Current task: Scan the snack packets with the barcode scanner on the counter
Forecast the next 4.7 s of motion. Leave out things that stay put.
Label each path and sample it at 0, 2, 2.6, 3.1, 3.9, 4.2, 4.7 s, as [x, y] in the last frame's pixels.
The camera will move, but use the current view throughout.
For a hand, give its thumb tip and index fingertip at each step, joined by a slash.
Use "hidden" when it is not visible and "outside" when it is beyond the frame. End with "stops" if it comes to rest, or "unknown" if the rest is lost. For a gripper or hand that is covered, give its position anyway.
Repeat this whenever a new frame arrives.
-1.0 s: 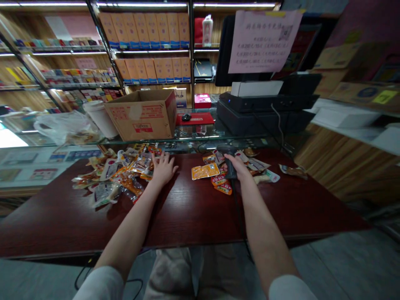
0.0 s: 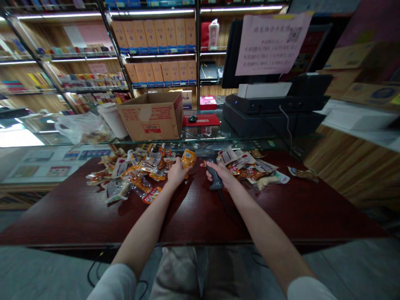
black handheld barcode scanner: [211, 166] [233, 164] [216, 167] [221, 164] [217, 167] [219, 165] [225, 165]
bright orange snack packet: [187, 161] [172, 171] stops
orange-edged drumstick packet: hidden [200, 164] [186, 157] [190, 164] [194, 165] stops
left hand: [190, 167]/[182, 163] [201, 159]/[203, 161] [185, 155]/[187, 151] [194, 159]/[192, 156] [199, 161]/[198, 165] [199, 163]/[197, 165] [197, 163]/[192, 159]
right hand: [205, 162]/[206, 163] [225, 156]/[226, 158] [208, 164]/[209, 164] [216, 159]/[215, 159] [211, 163]/[211, 163] [213, 161]/[212, 160] [218, 158]/[217, 157]

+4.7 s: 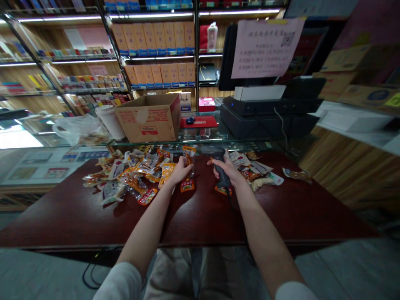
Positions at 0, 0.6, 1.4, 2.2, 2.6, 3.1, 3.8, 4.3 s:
black handheld barcode scanner: [219, 167] [250, 161] [244, 168] [250, 164] [253, 166] [253, 165] [247, 163] [250, 162]
orange-edged drumstick packet: [188, 169] [178, 171] [166, 173] stops
white snack packet with red dot: hidden [221, 157] [214, 153] [194, 161] [183, 160] [179, 161] stops
orange-edged drumstick packet: hidden [221, 164] [221, 164] [221, 164] [221, 164] [221, 164] [222, 154] [219, 158]
left hand: [193, 164]/[189, 161] [200, 162]/[195, 156] [215, 162]/[206, 153] [190, 161]/[186, 153] [197, 171]/[193, 163] [215, 162]/[207, 161] [220, 165]/[217, 154] [217, 166]/[215, 157]
right hand: [212, 160]/[212, 159] [245, 155]/[243, 159] [234, 162]/[233, 160] [243, 157]/[244, 159] [245, 158]/[246, 160] [244, 158]/[246, 159] [240, 158]/[240, 158] [244, 157]/[244, 159]

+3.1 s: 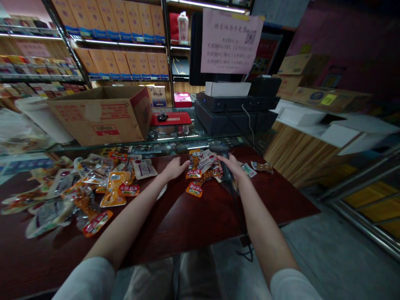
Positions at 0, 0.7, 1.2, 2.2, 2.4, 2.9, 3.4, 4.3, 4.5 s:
black handheld barcode scanner: [225, 163] [219, 162] [222, 160] [226, 162] [224, 161] [220, 165] [221, 164] [233, 162] [235, 161]
orange-edged drumstick packet: [194, 163] [194, 154] [190, 159] [148, 170] stops
white snack packet with red dot: [207, 161] [207, 161] [207, 161] [207, 161] [197, 159] [184, 153] [184, 153] [147, 163] [159, 161]
left hand: [188, 162]/[182, 161] [194, 164]/[191, 153] [191, 166]/[189, 156] [209, 169]/[201, 161] [202, 167]/[193, 158] [196, 160]/[188, 156] [195, 161]/[188, 156] [171, 159]/[163, 157] [192, 160]/[191, 155]
right hand: [216, 157]/[218, 157] [211, 157]/[212, 157] [215, 156]/[216, 158] [219, 155]/[220, 157] [216, 157]/[219, 158] [211, 160]/[215, 162] [213, 160]/[217, 163] [225, 156]/[228, 156] [227, 155]/[229, 157]

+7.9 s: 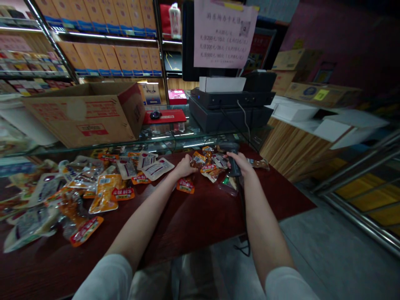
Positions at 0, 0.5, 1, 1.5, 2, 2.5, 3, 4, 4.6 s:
black handheld barcode scanner: [233, 157] [215, 160] [220, 160] [242, 160] [237, 160] [234, 158] [222, 160] [222, 158] [221, 162]
orange-edged drumstick packet: [191, 172] [186, 159] [180, 162] [159, 164] [166, 166] stops
orange-edged drumstick packet: [209, 163] [209, 163] [209, 163] [209, 163] [214, 157] [197, 159] [193, 150] [193, 152] [191, 153]
left hand: [197, 170]/[192, 161] [191, 158]/[186, 148] [180, 159]/[177, 150] [164, 161]/[165, 158] [212, 167]/[212, 161] [195, 169]/[190, 158] [193, 163]/[189, 150] [193, 164]/[188, 152] [189, 165]/[187, 153]
right hand: [226, 153]/[226, 155] [208, 157]/[208, 156] [212, 155]/[213, 156] [234, 154]/[235, 156] [232, 154]/[231, 158] [227, 153]/[228, 157] [214, 155]/[214, 156] [215, 153]/[215, 155] [212, 157]/[214, 157]

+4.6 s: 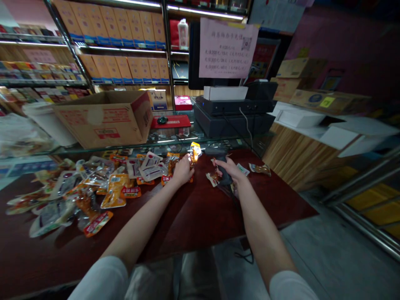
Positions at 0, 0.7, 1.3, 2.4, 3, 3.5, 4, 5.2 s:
black handheld barcode scanner: [222, 166] [216, 167] [256, 159] [230, 162] [199, 181] [195, 172] [189, 168] [179, 174]
white snack packet with red dot: [153, 171] [153, 171] [120, 178] [133, 185] stops
orange-edged drumstick packet: [194, 157] [164, 164] [149, 169] [152, 179] stops
white snack packet with red dot: [223, 164] [223, 164] [223, 164] hidden [191, 190] [176, 193] [176, 187] [143, 167]
left hand: [192, 168]/[191, 157] [171, 178]/[172, 166] [153, 182]/[152, 174] [229, 177]/[224, 162] [196, 201]/[195, 182] [174, 183]/[176, 187] [179, 194]/[177, 185] [142, 170]/[146, 160]
right hand: [214, 161]/[216, 161] [209, 164]/[209, 165] [250, 155]/[249, 155] [227, 160]/[224, 161] [196, 181]/[193, 177] [188, 169]/[190, 169] [184, 164]/[182, 165] [170, 171]/[173, 171]

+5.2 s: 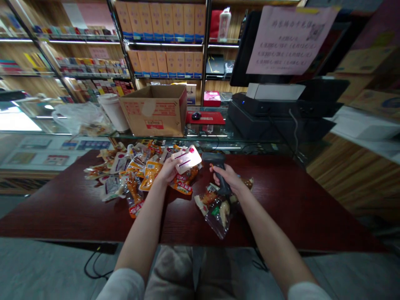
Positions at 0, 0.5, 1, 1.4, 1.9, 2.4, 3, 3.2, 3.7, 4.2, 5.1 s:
black handheld barcode scanner: [219, 171] [225, 171] [237, 168] [243, 167] [244, 167] [239, 169] stops
white snack packet with red dot: [186, 158] [183, 159] [180, 158] [177, 153] [183, 157] stops
small clear brown snack packet: [221, 169] [221, 169] [221, 169] [221, 169] [223, 170] [222, 170] [216, 168] [214, 161] [210, 154] [210, 153] [198, 157]
left hand: [184, 161]/[186, 152] [177, 161]/[171, 146] [194, 172]/[195, 164] [192, 163]/[192, 157] [222, 179]/[222, 164] [215, 180]/[219, 165] [211, 174]/[214, 169] [208, 170]/[211, 164] [205, 164]/[206, 159] [204, 156]/[205, 154] [194, 157]/[192, 150]
right hand: [212, 167]/[212, 167] [218, 166]/[218, 166] [232, 161]/[230, 163] [236, 160]/[236, 162] [237, 158]/[238, 162] [230, 163]/[231, 165] stops

